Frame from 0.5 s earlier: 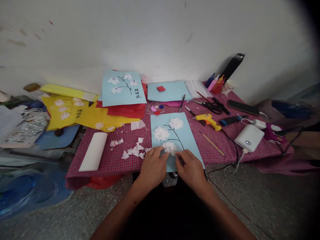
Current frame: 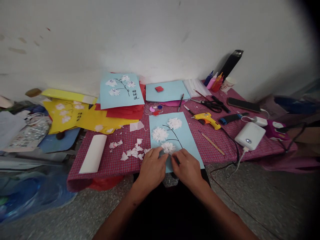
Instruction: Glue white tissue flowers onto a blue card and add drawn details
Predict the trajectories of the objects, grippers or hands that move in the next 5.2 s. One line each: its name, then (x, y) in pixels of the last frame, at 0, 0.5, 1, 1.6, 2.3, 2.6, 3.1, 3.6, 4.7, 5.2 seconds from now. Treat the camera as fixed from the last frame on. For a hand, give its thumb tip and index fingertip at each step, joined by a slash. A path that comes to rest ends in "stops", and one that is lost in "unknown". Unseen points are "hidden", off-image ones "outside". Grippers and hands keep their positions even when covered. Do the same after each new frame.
small white tissue piece: hidden hidden hidden hidden hidden hidden (136, 140) (155, 158) (161, 174) (162, 173)
left hand: (163, 162)/(169, 155) (163, 161)/(169, 154) (162, 161)/(167, 156) (150, 163)/(155, 158) (152, 170)/(157, 164) (130, 145)/(132, 142) (137, 140)/(139, 141) (155, 157)/(157, 156) (160, 178)/(166, 172) (160, 175)/(165, 170)
right hand: (173, 157)/(173, 157) (172, 155)/(171, 155) (177, 156)/(173, 152) (192, 161)/(188, 157) (189, 165)/(187, 162) (188, 164)/(186, 161) (190, 166)/(188, 163) (164, 168)/(161, 156) (164, 176)/(164, 180) (212, 116)/(215, 121)

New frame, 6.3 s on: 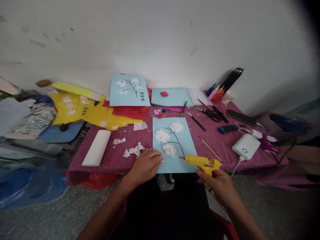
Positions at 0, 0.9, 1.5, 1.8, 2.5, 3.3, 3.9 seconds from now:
yellow hot glue gun: (204, 163) (176, 172) (173, 167) (172, 165) (172, 165) (176, 169) (180, 169)
right hand: (198, 171)/(199, 171) (180, 180)/(175, 171) (177, 175)/(174, 170) (177, 173)/(174, 170) (176, 171)/(175, 174) (179, 176)/(178, 178) (183, 176)/(181, 179)

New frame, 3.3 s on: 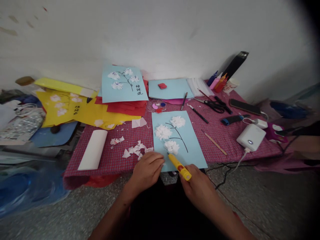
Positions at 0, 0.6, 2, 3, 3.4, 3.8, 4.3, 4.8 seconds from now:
yellow hot glue gun: (180, 167) (185, 168) (226, 142) (207, 122) stops
small white tissue piece: (164, 163) (164, 163) (164, 163) (171, 165) (173, 169) (175, 177) (164, 155) (167, 149)
left hand: (162, 165)/(166, 163) (162, 165)/(166, 163) (162, 165)/(166, 163) (171, 164)/(174, 161) (167, 173)/(169, 161) (170, 180)/(178, 174) (163, 157)/(162, 157) (165, 152)/(164, 154)
right hand: (184, 174)/(182, 176) (188, 174)/(186, 177) (222, 153)/(218, 155) (172, 170)/(172, 170) (176, 171)/(177, 175) (177, 177)/(177, 179) (189, 162)/(188, 163) (193, 154)/(192, 157)

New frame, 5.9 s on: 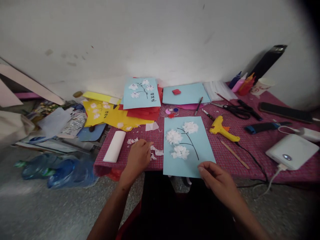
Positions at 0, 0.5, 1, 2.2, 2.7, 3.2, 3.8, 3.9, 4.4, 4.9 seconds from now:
small white tissue piece: (151, 145) (153, 147) (174, 164) (176, 157) (177, 155) (178, 155) (175, 155) (175, 155) hidden hidden
left hand: (149, 149)/(153, 144) (153, 149)/(154, 149) (171, 167)/(172, 165) (176, 162)/(178, 162) (175, 158)/(177, 158) (177, 157)/(177, 159) (174, 166)/(174, 160) (161, 167)/(164, 162) (139, 155)/(141, 151) (138, 157)/(141, 155)
right hand: (200, 168)/(198, 171) (190, 172)/(188, 174) (176, 169)/(176, 171) (200, 161)/(199, 164) (199, 162)/(198, 164) (198, 161)/(198, 164) (199, 162)/(198, 165) (198, 162)/(198, 165) (198, 163)/(198, 165) (194, 171)/(193, 174)

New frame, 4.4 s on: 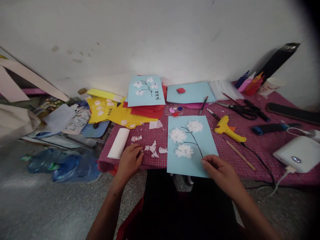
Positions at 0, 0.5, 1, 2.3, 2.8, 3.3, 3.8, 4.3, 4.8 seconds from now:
small white tissue piece: (142, 151) (143, 152) (176, 176) (182, 157) stops
left hand: (143, 153)/(145, 149) (142, 154)/(145, 153) (173, 178)/(179, 169) (183, 160)/(181, 163) (183, 157)/(181, 161) (183, 157)/(181, 160) (182, 172)/(182, 167) (153, 160)/(155, 152) (157, 158)/(160, 158)
right hand: (203, 162)/(202, 164) (199, 170)/(198, 173) (180, 179)/(176, 178) (207, 157)/(205, 156) (208, 158)/(206, 157) (207, 158)/(205, 158) (208, 158)/(205, 158) (262, 162)/(263, 159) unknown

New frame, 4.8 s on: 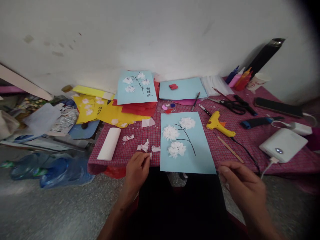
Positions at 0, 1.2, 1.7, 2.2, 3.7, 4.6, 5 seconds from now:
small white tissue piece: (150, 155) (174, 176) (177, 178) (177, 177) (177, 154) stops
left hand: (149, 157)/(152, 157) (176, 184)/(177, 167) (177, 177)/(178, 177) (178, 176)/(176, 175) (174, 158)/(174, 158) stops

